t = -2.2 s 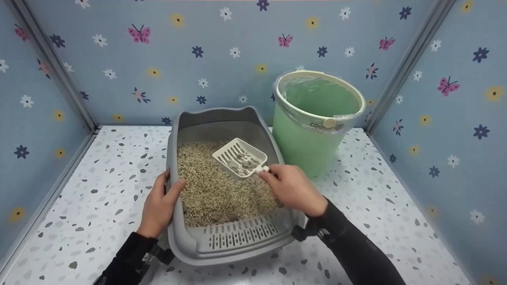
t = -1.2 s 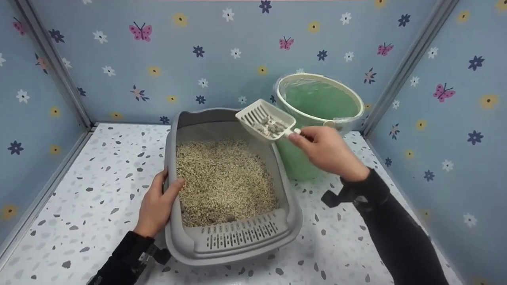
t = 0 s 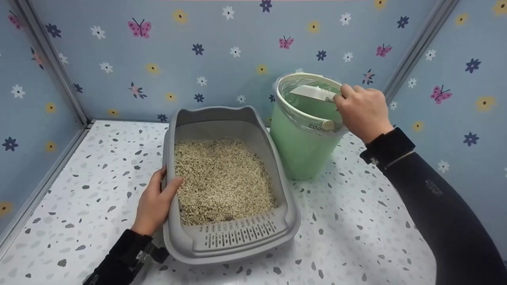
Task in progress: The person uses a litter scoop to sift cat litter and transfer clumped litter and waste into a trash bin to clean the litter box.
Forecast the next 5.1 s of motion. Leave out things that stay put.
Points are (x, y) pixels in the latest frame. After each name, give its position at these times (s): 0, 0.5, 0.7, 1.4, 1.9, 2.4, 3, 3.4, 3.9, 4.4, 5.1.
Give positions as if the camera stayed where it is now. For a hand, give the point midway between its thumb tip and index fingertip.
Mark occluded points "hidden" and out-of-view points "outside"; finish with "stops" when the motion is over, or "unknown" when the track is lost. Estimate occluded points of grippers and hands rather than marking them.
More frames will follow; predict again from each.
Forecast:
white slotted litter scoop: (314, 93) (321, 83) (309, 82) (257, 169) (255, 176) (259, 173) (259, 186) (263, 184) (267, 189) (246, 196) (203, 205)
right hand: (336, 99) (338, 94) (328, 95) (276, 159) (262, 159) (262, 156) (266, 163) (267, 161) (268, 167) (260, 180) (221, 197)

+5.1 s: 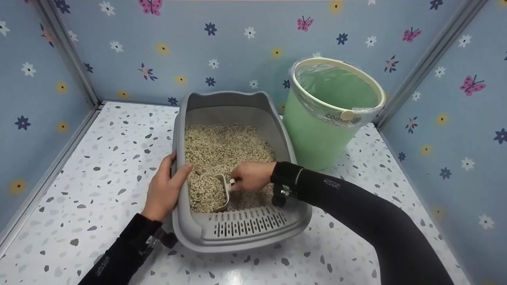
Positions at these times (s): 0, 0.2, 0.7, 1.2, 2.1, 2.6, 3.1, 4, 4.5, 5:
white slotted litter scoop: (212, 192) (211, 193) (210, 190) (208, 187) (207, 181) (207, 184) (206, 184) (207, 182) (213, 162) (231, 144)
large gray litter clumps: hidden hidden hidden hidden hidden (192, 193) (192, 190) (193, 187) (199, 157) (218, 134)
right hand: (231, 185) (229, 187) (229, 182) (227, 181) (225, 178) (224, 178) (226, 179) (224, 178) (233, 167) (248, 161)

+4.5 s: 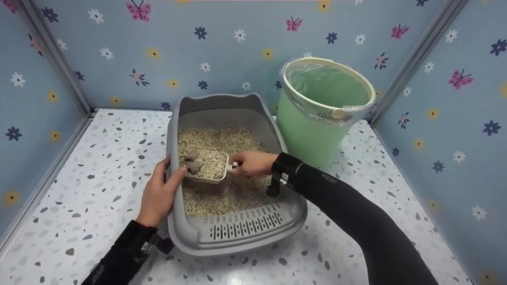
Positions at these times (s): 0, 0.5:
white slotted litter scoop: (208, 165) (225, 146)
large gray litter clumps: (193, 161) (211, 137)
right hand: (228, 170) (242, 163)

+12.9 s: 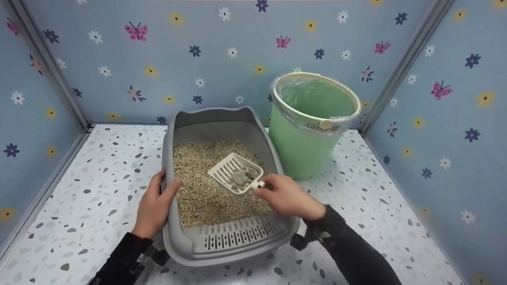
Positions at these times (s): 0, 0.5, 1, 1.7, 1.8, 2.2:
white slotted litter scoop: (237, 173) (240, 171) (249, 176) (249, 161) (250, 159) (272, 119)
large gray litter clumps: (242, 177) (245, 172) (253, 179) (253, 165) (254, 162) (274, 123)
right hand: (253, 190) (257, 187) (262, 187) (265, 177) (268, 174) (292, 139)

